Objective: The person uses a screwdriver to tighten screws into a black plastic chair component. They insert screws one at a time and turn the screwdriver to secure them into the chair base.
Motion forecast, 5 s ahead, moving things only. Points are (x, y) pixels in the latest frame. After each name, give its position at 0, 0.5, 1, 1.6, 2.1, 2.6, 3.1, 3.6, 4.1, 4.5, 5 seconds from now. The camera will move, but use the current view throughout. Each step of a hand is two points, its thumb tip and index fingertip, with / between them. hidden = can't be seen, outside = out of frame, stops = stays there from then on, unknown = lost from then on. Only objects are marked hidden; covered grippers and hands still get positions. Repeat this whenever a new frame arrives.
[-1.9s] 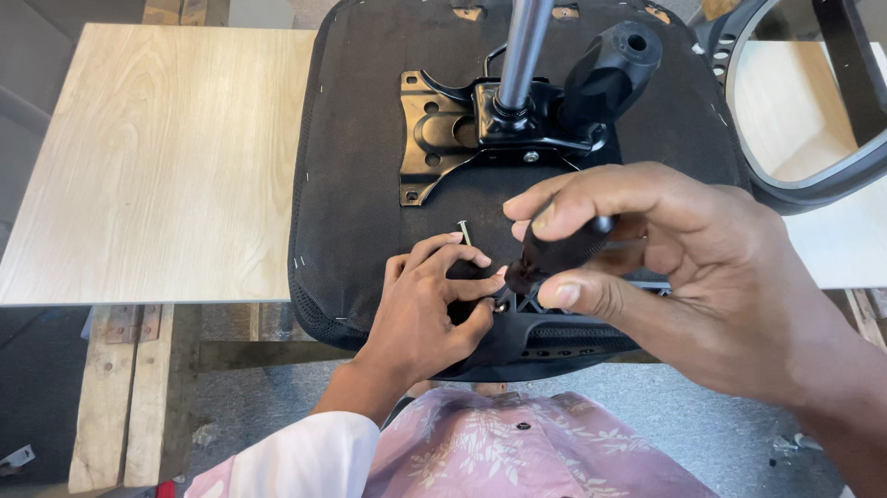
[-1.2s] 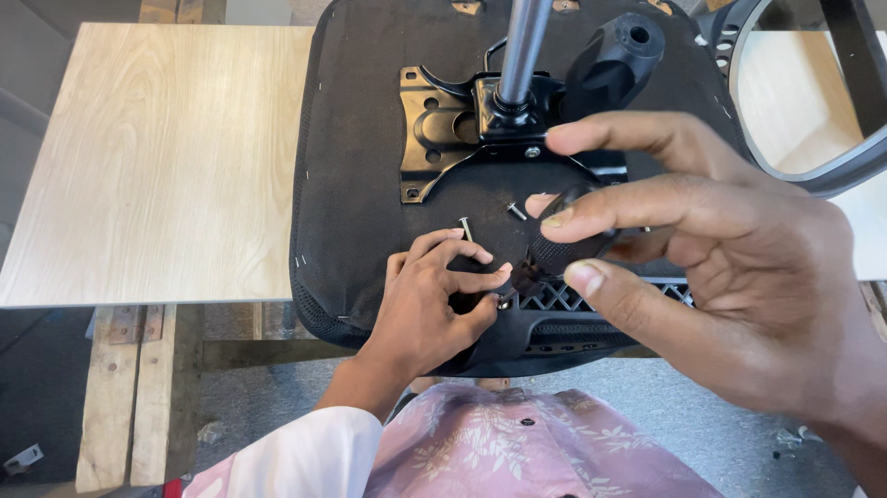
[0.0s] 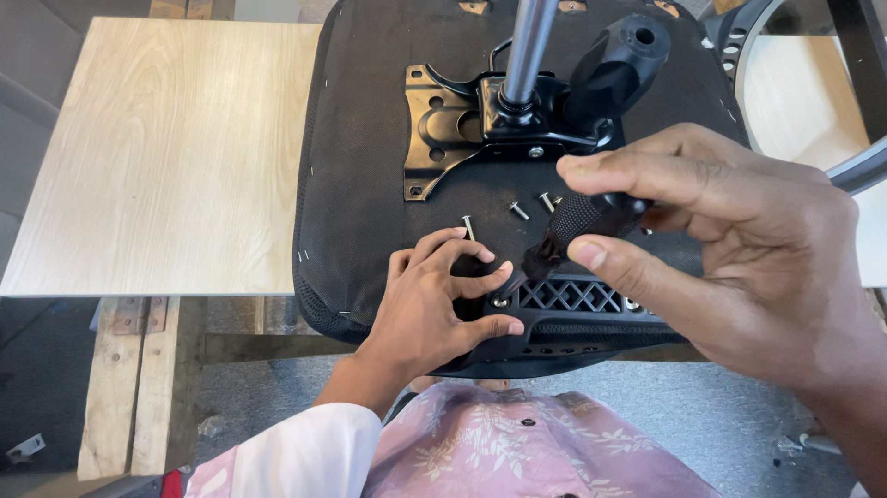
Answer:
black-handled screwdriver: (571, 230) (564, 237) (535, 242) (551, 239) (567, 226) (587, 211) (557, 216) (525, 273) (540, 256) (545, 239) (551, 245)
left hand: (517, 338)/(501, 284) (517, 334)/(504, 283) (510, 317)/(498, 291) (510, 315)/(504, 283) (511, 311)/(506, 282) (511, 312)/(505, 281) (511, 312)/(504, 281) (502, 312)/(497, 284) (511, 316)/(501, 283) stops
right hand: (595, 249)/(580, 166) (580, 262)/(555, 206) (571, 266)/(535, 220) (584, 246)/(556, 205) (598, 233)/(611, 203) (589, 224)/(624, 179) (567, 246)/(581, 165) (514, 319)/(501, 258) (558, 283)/(540, 229) (558, 267)/(534, 197) (558, 272)/(544, 213)

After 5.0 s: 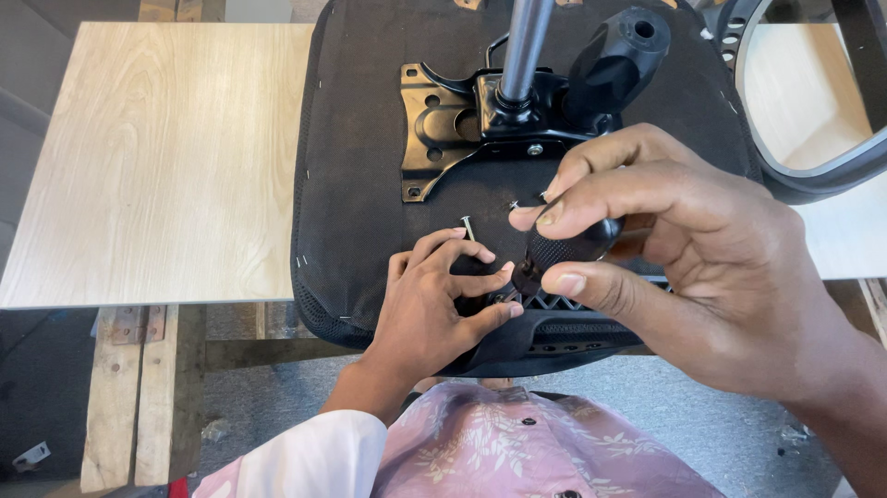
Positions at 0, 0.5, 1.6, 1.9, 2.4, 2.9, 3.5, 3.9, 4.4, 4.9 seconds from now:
black-handled screwdriver: (557, 250) (561, 262) (552, 235) (559, 246) (568, 246) (568, 242) (572, 233) (580, 247) (579, 227) (576, 228)
left hand: (514, 316)/(505, 283) (514, 316)/(508, 282) (504, 316)/(505, 287) (497, 314)/(507, 280) (495, 310)/(511, 278) (492, 309)/(510, 278) (494, 309)/(511, 280) (493, 305)/(508, 277) (515, 327)/(509, 284) (515, 320)/(505, 283)
right hand: (565, 278)/(549, 219) (579, 299)/(553, 238) (591, 251)/(546, 191) (568, 277)/(559, 217) (578, 279)/(568, 213) (605, 257)/(564, 203) (581, 266)/(586, 152) (582, 295)/(598, 220) (607, 251)/(603, 181) (606, 247)/(595, 173)

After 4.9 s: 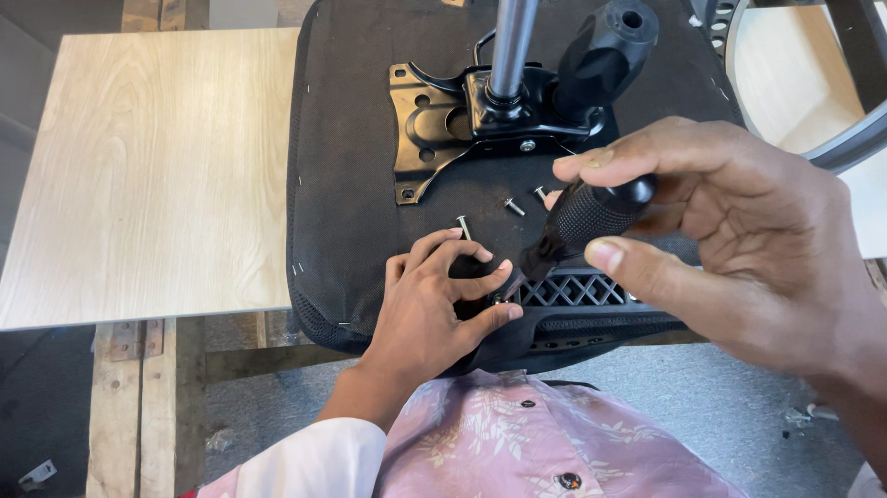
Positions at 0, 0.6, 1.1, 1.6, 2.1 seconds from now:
black-handled screwdriver: (574, 227) (552, 219) (554, 223) (550, 215) (532, 204)
right hand: (605, 245)/(590, 170) (591, 237)/(570, 171) (573, 237)/(560, 185) (581, 234)/(561, 163) (569, 221)/(549, 127)

